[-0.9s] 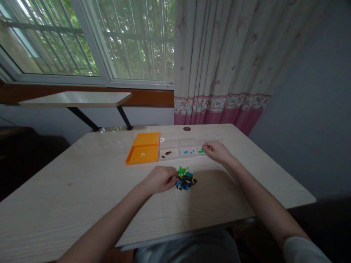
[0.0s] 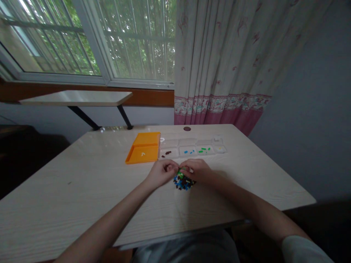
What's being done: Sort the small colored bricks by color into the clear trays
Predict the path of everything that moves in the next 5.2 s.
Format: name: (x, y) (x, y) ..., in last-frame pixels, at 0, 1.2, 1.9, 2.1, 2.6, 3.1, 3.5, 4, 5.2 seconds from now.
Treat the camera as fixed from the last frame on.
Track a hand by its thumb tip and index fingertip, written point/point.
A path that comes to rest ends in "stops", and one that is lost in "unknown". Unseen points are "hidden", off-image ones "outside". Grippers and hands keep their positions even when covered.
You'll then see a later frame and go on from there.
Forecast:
blue brick: hidden hidden hidden hidden hidden hidden (180, 170) (179, 166) (193, 151)
left hand: (177, 169)/(178, 170) (178, 169)/(180, 167) (165, 158)/(165, 155) (164, 157)/(164, 155) (165, 158)/(165, 155) (163, 154)/(163, 152) (178, 171)/(178, 168) (177, 169)/(178, 166) (176, 173)/(181, 170)
right hand: (182, 172)/(180, 168) (181, 168)/(181, 168) (181, 185)/(179, 181) (181, 188)/(178, 184) (181, 184)/(180, 183) (181, 176)/(182, 175) (181, 167)/(182, 169) (181, 168)/(182, 165) (196, 154)/(195, 151)

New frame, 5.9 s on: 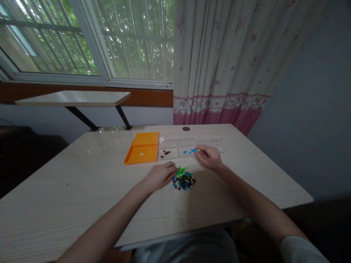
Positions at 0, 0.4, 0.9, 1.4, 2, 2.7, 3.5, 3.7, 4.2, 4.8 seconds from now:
small green brick: hidden hidden (176, 165) (178, 166) (180, 165) (195, 151) (199, 147) (205, 146) hidden hidden
left hand: (175, 174)/(178, 172) (174, 173)/(177, 172) (175, 166)/(176, 167) (179, 166)/(178, 169) (177, 166)/(177, 168) (171, 171)/(172, 172) (171, 171)/(172, 173) (171, 172)/(172, 173) (170, 172)/(173, 174) (175, 169)/(177, 170)
right hand: (196, 153)/(195, 150) (196, 149)/(196, 148) (186, 162)/(184, 160) (181, 168)/(181, 166) (185, 164)/(183, 163) (195, 153)/(194, 151) (201, 149)/(199, 148) (207, 147)/(205, 147) (201, 151)/(198, 150) (183, 169)/(182, 168)

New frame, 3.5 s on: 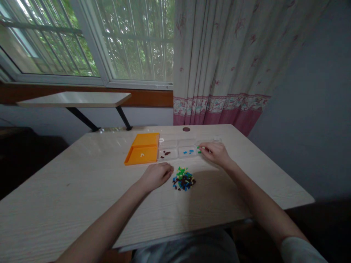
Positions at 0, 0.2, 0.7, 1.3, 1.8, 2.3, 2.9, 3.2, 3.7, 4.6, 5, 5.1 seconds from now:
pale yellow brick: hidden hidden hidden hidden hidden (180, 165) (193, 154) (195, 152) (194, 152) (213, 141) (218, 146) hidden
left hand: (171, 172)/(172, 173) (171, 172)/(172, 174) (171, 173)/(173, 174) (175, 169)/(177, 170) (177, 169)/(179, 169) (177, 168)/(179, 168) (175, 170)/(176, 170) (176, 171)/(180, 166) (175, 173)/(179, 172) (177, 173)/(178, 174) (176, 166)/(177, 168) (176, 163)/(176, 165)
right hand: (201, 149)/(199, 148) (207, 147)/(205, 147) (201, 151)/(198, 151) (184, 169)/(182, 168) (182, 169)/(180, 168) (182, 169)/(181, 167) (194, 156)/(192, 157) (197, 154)/(195, 154) (197, 155)/(195, 156) (215, 142)/(214, 142) (219, 145)/(220, 146) (213, 145)/(215, 146)

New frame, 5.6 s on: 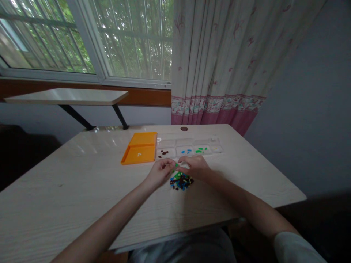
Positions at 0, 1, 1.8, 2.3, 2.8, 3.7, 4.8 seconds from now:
green brick: (177, 164) (177, 164) (196, 150) (195, 152) (199, 147) (201, 149) (201, 149)
left hand: (177, 164)/(177, 167) (178, 166)/(177, 169) (172, 172)/(175, 170) (173, 172)/(176, 172) (172, 171)/(174, 172) (175, 168)/(175, 168) (176, 170)/(174, 170)
right hand: (177, 168)/(180, 163) (180, 168)/(178, 165) (193, 152)/(192, 149) (192, 154)/(191, 151) (199, 149)/(197, 147) (181, 168)/(179, 166) (181, 169)/(180, 168)

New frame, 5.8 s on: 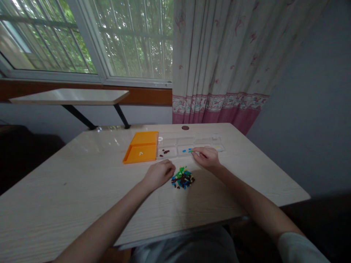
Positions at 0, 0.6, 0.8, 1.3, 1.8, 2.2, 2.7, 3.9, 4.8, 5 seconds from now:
thin green brick: (193, 151) (193, 152) (193, 151) (206, 144) (207, 147) (206, 149) (206, 149) (206, 149) hidden hidden
pale yellow brick: hidden hidden hidden hidden hidden hidden hidden (180, 166) (191, 154) (191, 155)
right hand: (193, 153)/(192, 152) (193, 153)/(191, 152) (193, 153)/(191, 153) (207, 145)/(206, 145) (209, 147)/(208, 147) (207, 145)/(205, 145) (186, 165)/(184, 165) (181, 170)/(180, 168) (191, 156)/(190, 156) (191, 156)/(190, 156)

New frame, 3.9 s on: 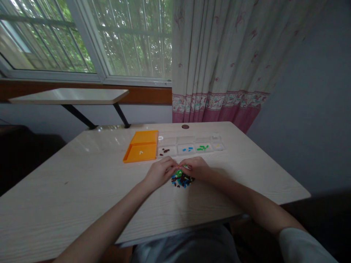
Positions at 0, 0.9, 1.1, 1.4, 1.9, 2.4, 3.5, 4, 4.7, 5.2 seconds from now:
pale yellow brick: (180, 165) (191, 153) (191, 154) (191, 153) (191, 153) (211, 140) (221, 144) (220, 145) stops
right hand: (181, 169)/(180, 167) (191, 155)/(190, 154) (191, 155)/(190, 155) (191, 155)/(190, 154) (191, 155)/(190, 155) (212, 142)/(211, 141) (222, 145)/(223, 146) (214, 141)/(213, 141) (183, 171)/(182, 168) (184, 169)/(183, 168)

